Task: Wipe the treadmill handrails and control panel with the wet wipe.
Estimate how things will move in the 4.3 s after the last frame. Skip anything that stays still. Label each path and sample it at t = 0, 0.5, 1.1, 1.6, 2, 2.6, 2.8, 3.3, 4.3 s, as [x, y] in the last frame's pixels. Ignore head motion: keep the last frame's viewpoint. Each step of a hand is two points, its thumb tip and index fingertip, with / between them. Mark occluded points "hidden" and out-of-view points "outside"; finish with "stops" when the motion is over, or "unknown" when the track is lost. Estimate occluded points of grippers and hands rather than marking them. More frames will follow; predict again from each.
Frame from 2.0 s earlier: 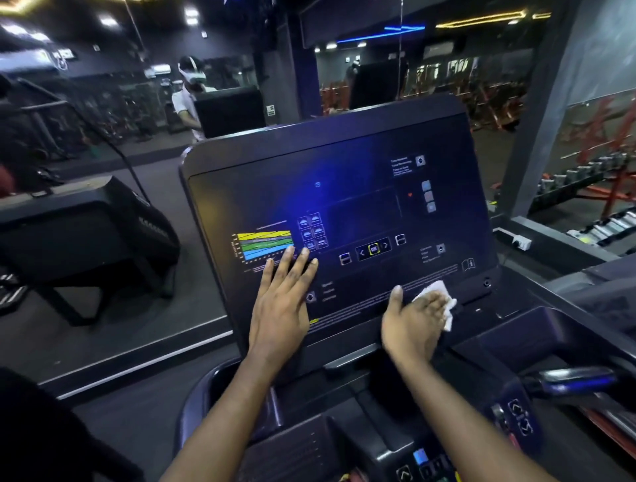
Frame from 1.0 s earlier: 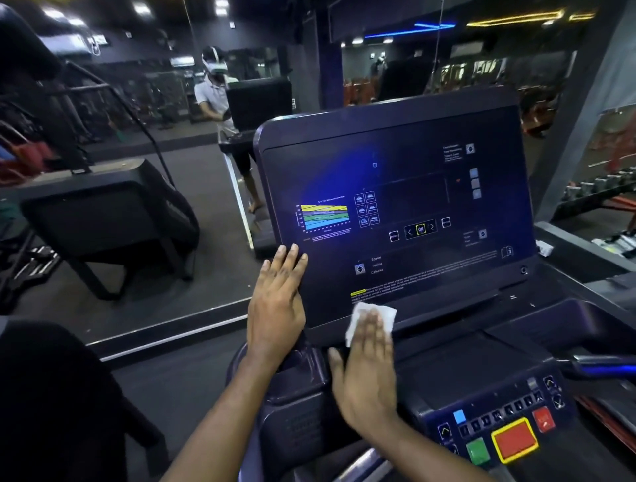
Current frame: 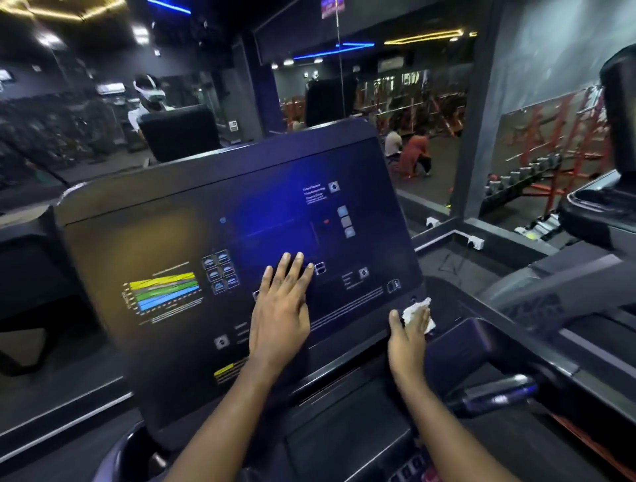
white wet wipe: [418, 314] hidden hidden [407, 191] [366, 110] [344, 121] [359, 121] [249, 141] [243, 147]
left hand: [297, 297]/[307, 264] [348, 268]/[346, 235] [350, 208]/[342, 177] [339, 154]/[328, 121] [326, 156]/[325, 125] [254, 141]/[253, 150] [256, 145]/[254, 144] [226, 135]/[218, 103] [226, 148]/[235, 139]
right hand: [395, 311]/[423, 304] [432, 266]/[413, 276] [423, 218]/[400, 226] [412, 185]/[390, 189] [378, 100]/[353, 114] [337, 114]/[345, 130] [351, 112]/[359, 133] [249, 94]/[244, 104] [275, 125]/[283, 143]

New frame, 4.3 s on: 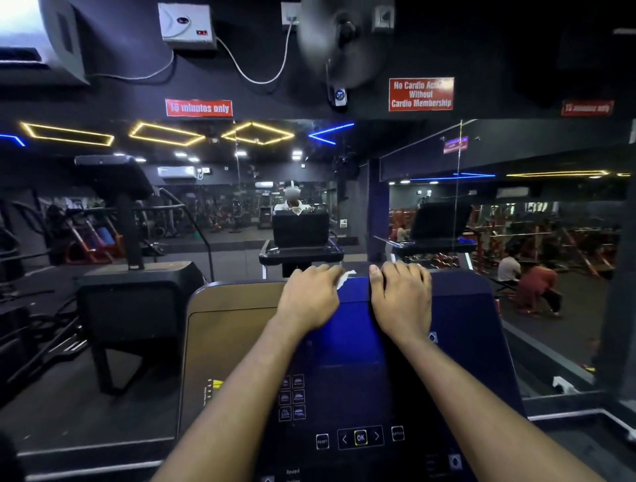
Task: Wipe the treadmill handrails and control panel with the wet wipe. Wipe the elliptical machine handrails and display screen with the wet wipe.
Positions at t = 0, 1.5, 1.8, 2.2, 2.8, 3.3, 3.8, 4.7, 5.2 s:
white wet wipe: [344, 279] outside outside outside outside outside hidden hidden hidden
left hand: [329, 278]/[339, 269] outside/[170, 477] outside outside outside outside unknown
right hand: [378, 266]/[382, 281] [214, 303]/[213, 273] [180, 400]/[165, 391] [184, 472]/[156, 449] outside/[100, 478] outside unknown

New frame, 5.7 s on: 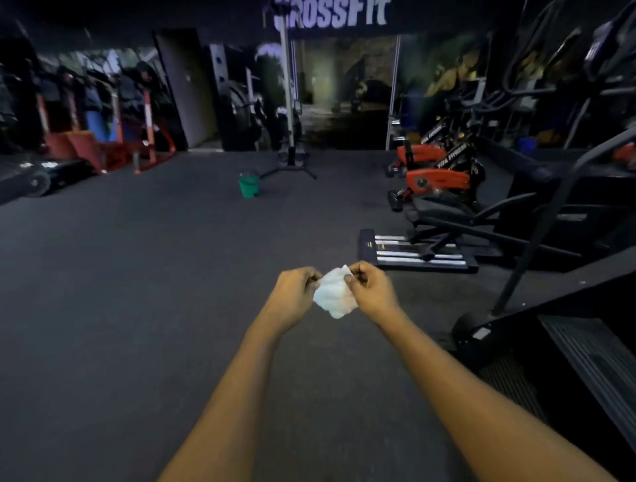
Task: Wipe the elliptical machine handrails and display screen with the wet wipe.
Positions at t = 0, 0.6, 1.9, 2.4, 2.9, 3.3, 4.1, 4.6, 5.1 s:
white wet wipe: [335, 292] [398, 176] [632, 26] outside outside outside outside outside outside
left hand: [314, 286]/[322, 291] [386, 167]/[391, 170] [590, 40]/[595, 37] [635, 14]/outside outside outside [635, 9]/outside outside outside
right hand: [350, 282]/[346, 282] [401, 173]/[401, 174] [635, 33]/outside outside outside outside outside outside outside

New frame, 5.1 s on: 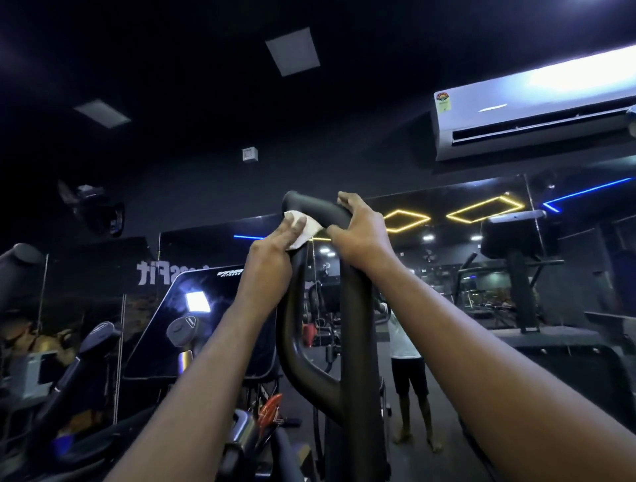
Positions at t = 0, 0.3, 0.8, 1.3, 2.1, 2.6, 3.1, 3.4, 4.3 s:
white wet wipe: [302, 229] [298, 249] [301, 247] [298, 280] [333, 394] outside outside outside outside
left hand: [289, 246]/[300, 216] [282, 270]/[297, 236] [296, 272]/[307, 233] [294, 306]/[304, 266] [348, 427]/[337, 370] outside outside outside [389, 410]/[359, 347]
right hand: [330, 230]/[341, 193] [333, 230]/[339, 195] [335, 231]/[341, 197] [337, 240]/[351, 202] [377, 352]/[377, 312] [395, 472]/[382, 423] outside outside outside

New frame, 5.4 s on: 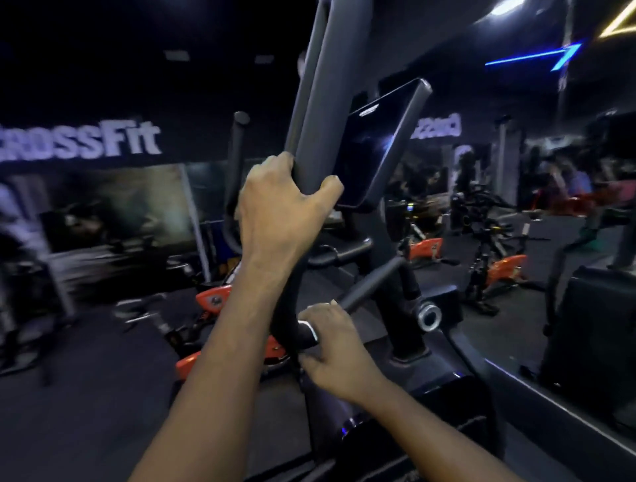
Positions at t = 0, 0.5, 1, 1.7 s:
white wet wipe: [310, 330] [318, 323] [346, 296] [377, 272]
left hand: [334, 173]/[305, 187] [343, 171]/[311, 185] [332, 177]/[293, 184] [374, 280]/[359, 281]
right hand: [306, 356]/[295, 326] [329, 353]/[310, 316] [343, 342]/[331, 296] [386, 298]/[371, 267]

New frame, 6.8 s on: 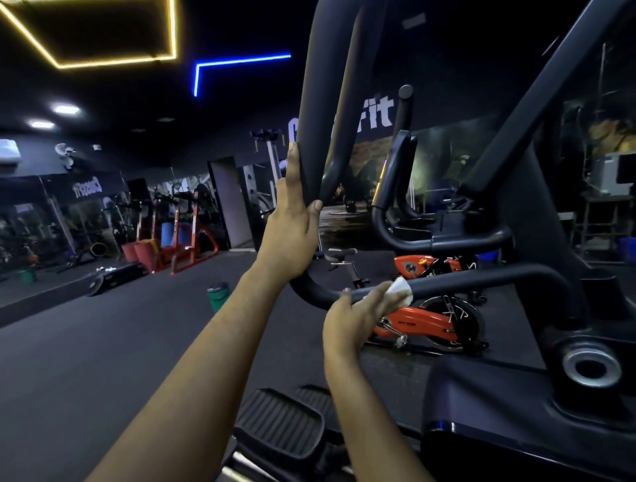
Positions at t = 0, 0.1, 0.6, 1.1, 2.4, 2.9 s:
white wet wipe: [397, 292] [397, 283] [435, 271] [579, 323] outside outside
left hand: [316, 199]/[293, 142] [317, 198]/[291, 141] [312, 224]/[284, 167] [523, 301]/[529, 289] outside outside
right hand: [348, 291]/[389, 281] [357, 295]/[382, 274] [441, 304]/[424, 269] [612, 325]/[571, 302] outside outside

